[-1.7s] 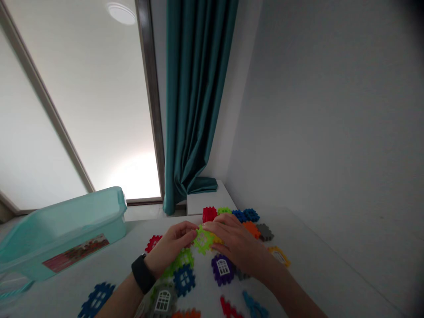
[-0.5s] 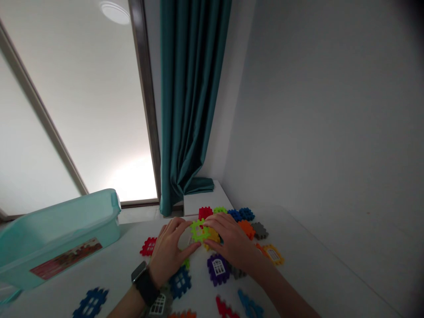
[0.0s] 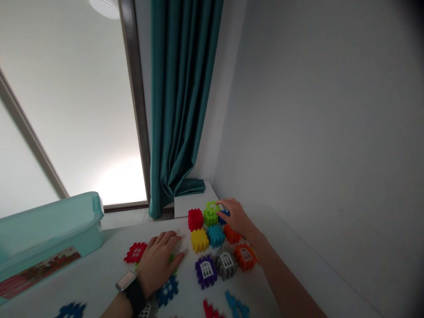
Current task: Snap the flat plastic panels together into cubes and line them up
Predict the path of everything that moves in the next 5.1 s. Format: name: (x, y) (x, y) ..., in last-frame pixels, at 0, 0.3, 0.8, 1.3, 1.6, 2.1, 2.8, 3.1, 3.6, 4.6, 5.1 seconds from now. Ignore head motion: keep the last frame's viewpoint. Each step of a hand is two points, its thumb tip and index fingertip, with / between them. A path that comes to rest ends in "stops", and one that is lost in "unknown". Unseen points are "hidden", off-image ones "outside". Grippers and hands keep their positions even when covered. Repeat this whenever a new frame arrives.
left hand: (182, 253)/(183, 241) (182, 254)/(183, 239) (182, 254)/(184, 242) (182, 255)/(184, 243) (182, 255)/(183, 243) (180, 255)/(183, 244) (162, 254)/(167, 248) (132, 268)/(140, 262) (95, 305)/(109, 296) (90, 310)/(103, 302) (93, 316)/(104, 306)
right hand: (218, 212)/(215, 206) (216, 216)/(213, 210) (215, 217)/(213, 212) (215, 219)/(213, 214) (215, 219)/(213, 213) (215, 218)/(212, 213) (194, 234)/(190, 231) (177, 254)/(172, 251) (156, 263)/(152, 259) (157, 250)/(157, 236) (153, 264)/(154, 248)

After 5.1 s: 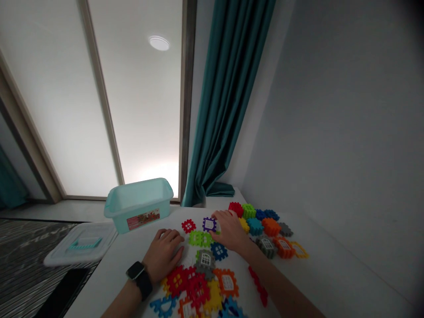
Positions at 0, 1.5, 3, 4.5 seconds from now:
purple panel with white window: (210, 224) (209, 262) (202, 252) (210, 262)
left hand: (181, 249)/(185, 246) (209, 275)/(200, 260) (198, 265)/(197, 242) (204, 258)/(201, 264)
right hand: (211, 231)/(212, 221) (213, 257)/(210, 251) (214, 262)/(206, 256) (215, 252)/(217, 260)

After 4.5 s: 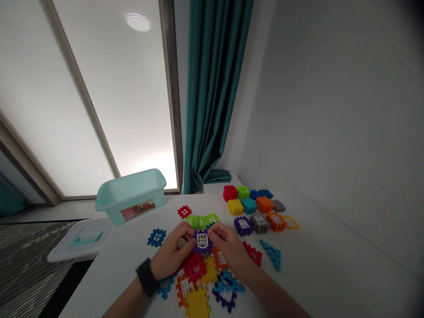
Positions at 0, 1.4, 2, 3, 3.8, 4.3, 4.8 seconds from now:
purple panel with white window: (202, 241) (197, 233) (198, 233) (241, 221) (245, 222) stops
left hand: (196, 239)/(195, 244) (196, 245)/(195, 226) (198, 246)/(193, 229) (238, 233)/(234, 218) (235, 228)/(236, 221) stops
right hand: (207, 232)/(210, 239) (207, 246)/(201, 235) (207, 244)/(201, 233) (251, 229)/(244, 222) (255, 229)/(247, 221) (254, 230)/(246, 223) (252, 231)/(246, 226)

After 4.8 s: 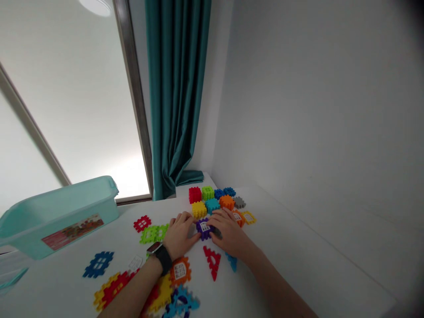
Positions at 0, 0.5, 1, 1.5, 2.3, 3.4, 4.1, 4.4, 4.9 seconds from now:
dark blue lattice panel: (99, 264) (99, 264) (99, 264) (99, 264) (101, 263) (127, 259) (153, 266) (155, 264) (155, 259)
left hand: (198, 234)/(198, 227) (199, 235)/(198, 227) (188, 235)/(190, 227) (146, 257)/(151, 255) (78, 268)/(94, 258) (109, 281)/(115, 258) (133, 291)/(139, 263) (136, 291)/(140, 258) (138, 278)/(139, 261)
right hand: (212, 233)/(206, 229) (213, 232)/(206, 227) (205, 234)/(197, 231) (173, 262)/(166, 259) (167, 270)/(155, 265) (168, 269)/(157, 264) (161, 281)/(151, 256) (162, 278)/(154, 257) (156, 276)/(155, 258)

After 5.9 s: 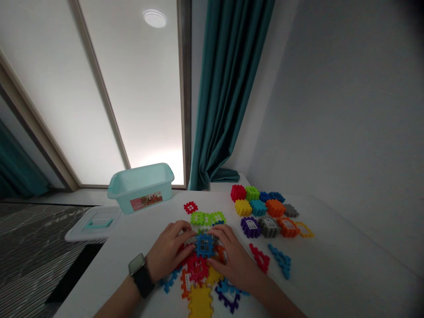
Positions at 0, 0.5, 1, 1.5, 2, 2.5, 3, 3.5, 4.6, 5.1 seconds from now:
left hand: (192, 248)/(198, 237) (194, 259)/(198, 239) (195, 251)/(198, 237) (190, 246)/(198, 236) (192, 247)/(199, 235) (194, 255)/(197, 234) (194, 252)/(196, 232) (195, 252)/(198, 231) (198, 240)/(198, 248) (200, 248)/(201, 247)
right hand: (214, 260)/(206, 237) (213, 263)/(204, 239) (212, 261)/(206, 238) (214, 253)/(207, 233) (214, 256)/(208, 237) (214, 254)/(209, 237) (215, 248)/(208, 233) (215, 249)/(207, 244) (215, 239)/(213, 244) (216, 248)/(208, 249)

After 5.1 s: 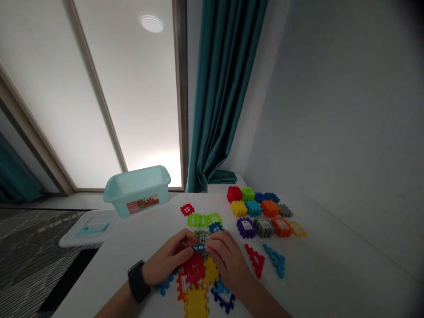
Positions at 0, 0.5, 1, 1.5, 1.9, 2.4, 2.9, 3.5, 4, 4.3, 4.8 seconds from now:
dark blue lattice panel: (199, 248) (199, 236) (201, 237) (206, 238) (219, 230) (248, 224) (274, 214) (278, 196) (275, 195) stops
left hand: (195, 249)/(197, 249) (189, 248)/(193, 240) (191, 249)/(195, 230) (199, 249)/(200, 230) (211, 242)/(213, 224) (241, 236)/(240, 220) (241, 218)/(243, 219) (238, 225)/(239, 229) stops
right hand: (211, 249)/(204, 250) (210, 250)/(204, 240) (209, 247)/(204, 239) (213, 250)/(208, 237) (228, 241)/(221, 231) (257, 233)/(252, 225) (281, 223)/(275, 215) (290, 202)/(285, 196) (282, 201)/(277, 196) stops

